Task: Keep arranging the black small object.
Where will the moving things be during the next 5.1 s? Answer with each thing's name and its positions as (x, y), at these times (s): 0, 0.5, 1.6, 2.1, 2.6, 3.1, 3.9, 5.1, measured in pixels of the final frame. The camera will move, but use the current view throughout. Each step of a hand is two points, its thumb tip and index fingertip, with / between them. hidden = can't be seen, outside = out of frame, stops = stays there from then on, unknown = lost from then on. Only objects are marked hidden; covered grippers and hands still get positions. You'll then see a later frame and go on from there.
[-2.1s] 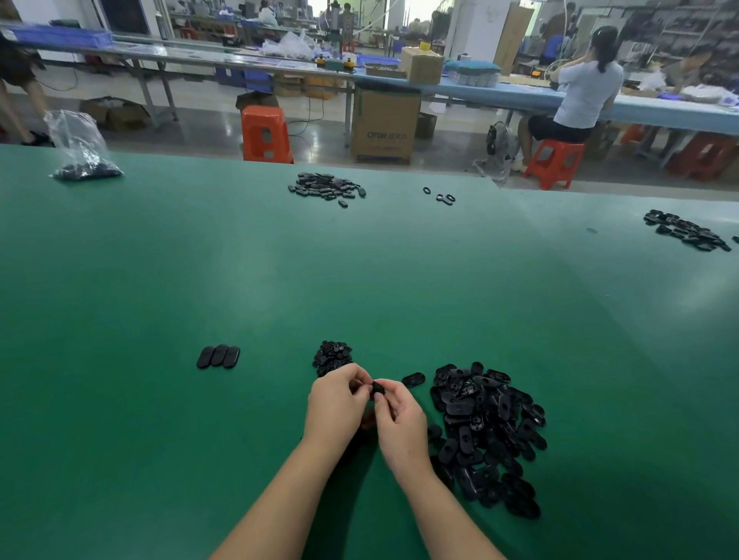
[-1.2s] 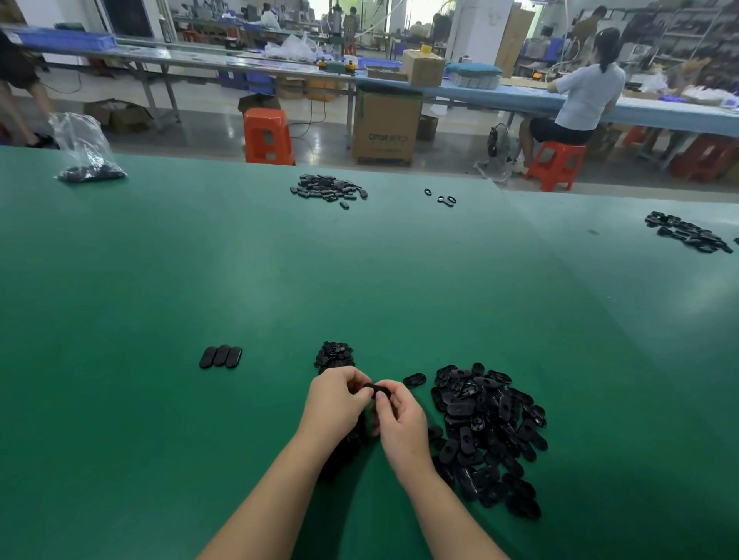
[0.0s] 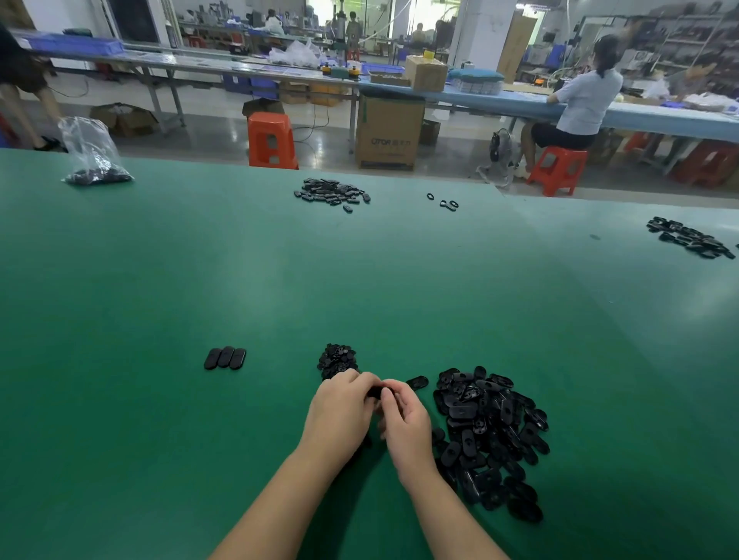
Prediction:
black oval plastic shell: (212, 358) (212, 358) (204, 349) (226, 347) (231, 342) (235, 337) stops
black oval plastic shell: (225, 357) (225, 357) (217, 351) (238, 347) (237, 337) (247, 338) stops
black oval plastic shell: (238, 358) (238, 358) (228, 352) (250, 344) (260, 336) stops
black oval plastic shell: (376, 391) (266, 374) (188, 349) (214, 348) (219, 337) stops
black oval plastic shell: (418, 382) (418, 382) (418, 382) (418, 382) (418, 382) (418, 382) (414, 384) (380, 381)
left hand: (370, 394)/(378, 382) (271, 379)/(257, 377) (234, 369)/(210, 349) (260, 373)/(249, 346) (260, 356)/(249, 331) (314, 383)/(317, 362) (300, 381)/(295, 376) (287, 375)/(287, 362)
right hand: (383, 393)/(376, 387) (381, 394)/(377, 380) (373, 399)/(367, 393) (373, 399)/(366, 396) (370, 398)/(363, 397) (369, 399)/(362, 399) (419, 379)/(414, 363) (382, 389)/(381, 379)

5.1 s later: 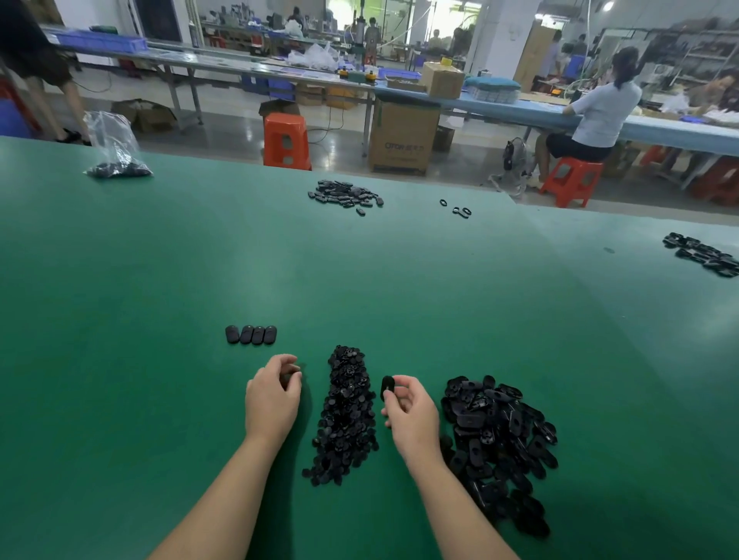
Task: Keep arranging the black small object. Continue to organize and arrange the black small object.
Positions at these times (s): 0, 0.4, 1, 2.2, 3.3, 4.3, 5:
left hand: (296, 374)/(297, 362) (294, 373)/(298, 360) (300, 369)/(307, 362) (345, 382)/(349, 375) (376, 392)/(384, 388) (384, 386)/(383, 383) (371, 396)/(377, 394)
right hand: (389, 393)/(389, 383) (386, 397)/(389, 375) (394, 395)/(393, 377) (386, 396)/(391, 399) (390, 393)/(393, 385) (399, 390)/(383, 383) (388, 395)/(379, 382)

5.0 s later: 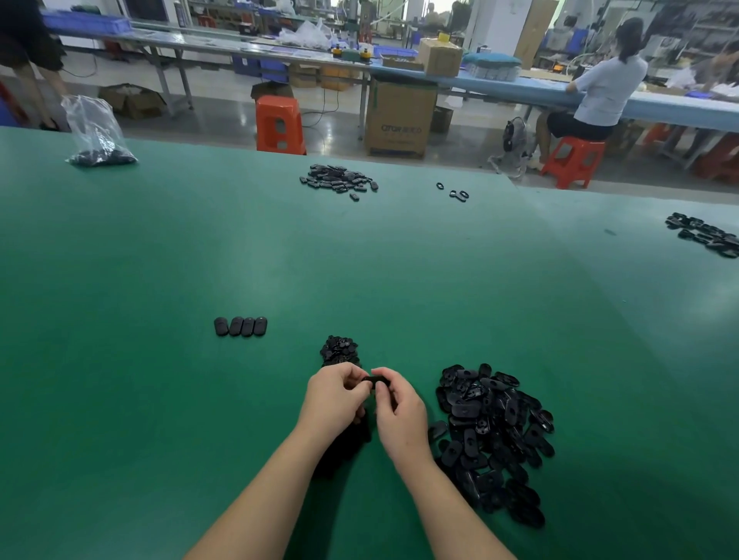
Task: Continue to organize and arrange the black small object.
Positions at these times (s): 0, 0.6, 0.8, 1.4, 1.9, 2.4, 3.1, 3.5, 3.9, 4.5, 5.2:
black oval plastic shell: (378, 381) (379, 381) (380, 382) (380, 380) (261, 354) (208, 360) (249, 327) stops
left hand: (363, 387)/(369, 385) (368, 384)/(368, 386) (368, 385)/(370, 387) (366, 383)/(376, 374) (260, 359)/(254, 353) (210, 375)/(204, 368) (245, 350)/(234, 328) (265, 353)/(257, 323) (304, 366)/(305, 354) (303, 376)/(311, 361) (306, 370)/(311, 356)
right hand: (381, 385)/(372, 373) (380, 386)/(372, 377) (380, 385)/(373, 378) (381, 383)/(378, 382) (377, 379)/(375, 374) (377, 381)/(372, 378) (377, 381)/(368, 382) (378, 381)/(367, 381) (377, 380)/(370, 377) (381, 378)/(377, 379) (396, 389)/(403, 385)

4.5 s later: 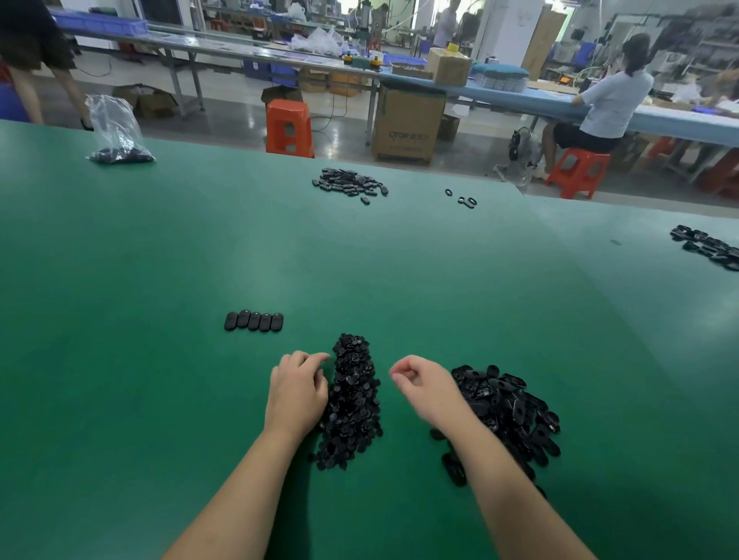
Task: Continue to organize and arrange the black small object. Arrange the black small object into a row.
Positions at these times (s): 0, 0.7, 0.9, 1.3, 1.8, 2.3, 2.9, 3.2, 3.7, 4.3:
black oval plastic shell: hidden (408, 385) (402, 361) (401, 377) stops
left hand: (316, 371)/(325, 357) (320, 366)/(324, 352) (329, 364)/(331, 340) (327, 362)/(325, 342) (321, 365)/(320, 360) (324, 368)/(325, 364) (320, 367)/(325, 361) (321, 369)/(325, 360) (326, 358)/(328, 353) (383, 378)/(391, 379)
right hand: (393, 374)/(389, 376) (407, 386)/(413, 383) (397, 360)/(404, 354) (399, 372)/(404, 372) (401, 380)/(398, 377) (398, 378)/(396, 365) (409, 381)/(400, 368) (406, 378)/(397, 367) stops

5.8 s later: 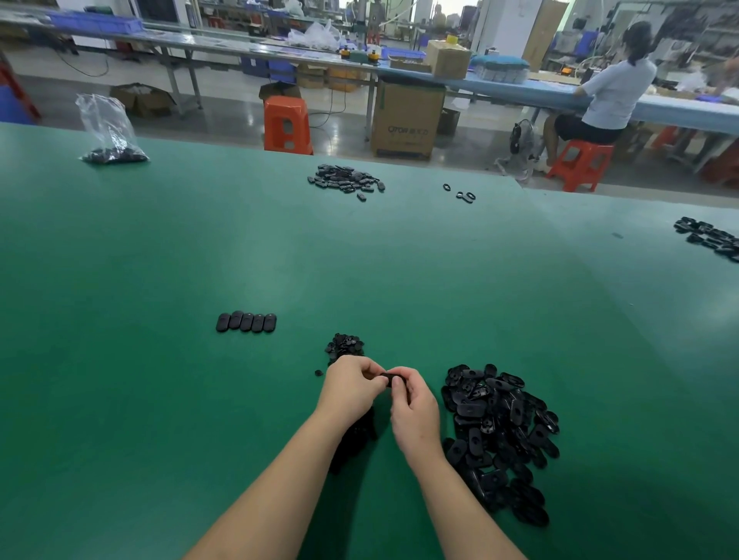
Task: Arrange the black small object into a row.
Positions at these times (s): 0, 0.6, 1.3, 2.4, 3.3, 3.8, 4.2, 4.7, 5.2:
black oval plastic shell: (391, 376) (397, 375) (375, 359) (290, 334) (280, 321) stops
left hand: (383, 379)/(387, 379) (389, 376)/(389, 378) (367, 360)/(371, 348) (290, 346)/(283, 326) (293, 339)/(277, 316) (295, 339)/(274, 314) (294, 339)/(278, 318) (298, 343)/(296, 338) (317, 367)/(313, 362)

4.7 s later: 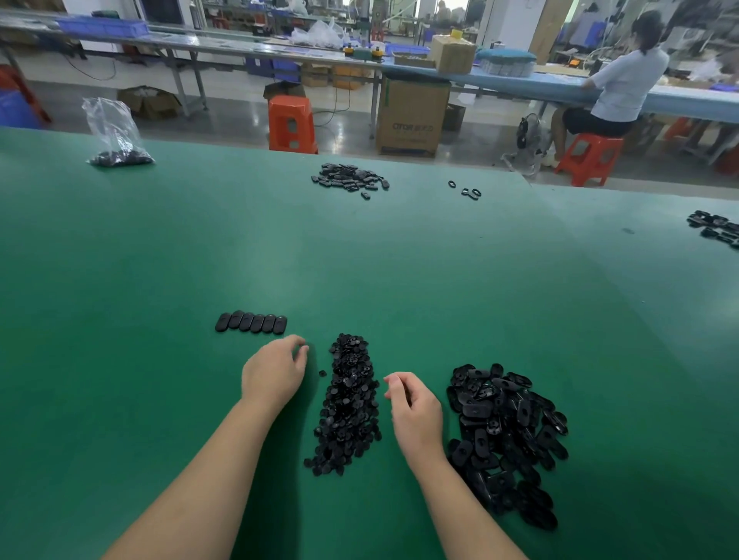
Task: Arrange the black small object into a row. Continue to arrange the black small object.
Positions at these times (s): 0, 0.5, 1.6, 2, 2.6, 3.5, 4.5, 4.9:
black oval plastic shell: hidden hidden hidden hidden hidden (457, 406) (410, 383) (390, 370)
pile of black oval shells: (506, 438) (506, 438) (503, 427) (488, 401) (477, 397) stops
left hand: (302, 343)/(300, 338) (321, 367)/(317, 363) (313, 370)/(313, 371) stops
right hand: (392, 377)/(382, 388) (389, 383)/(381, 390) (438, 461)/(485, 403) (428, 423)/(466, 373) (471, 394)/(509, 366) (440, 405)/(450, 401) (407, 392)/(402, 382) (393, 379)/(394, 364)

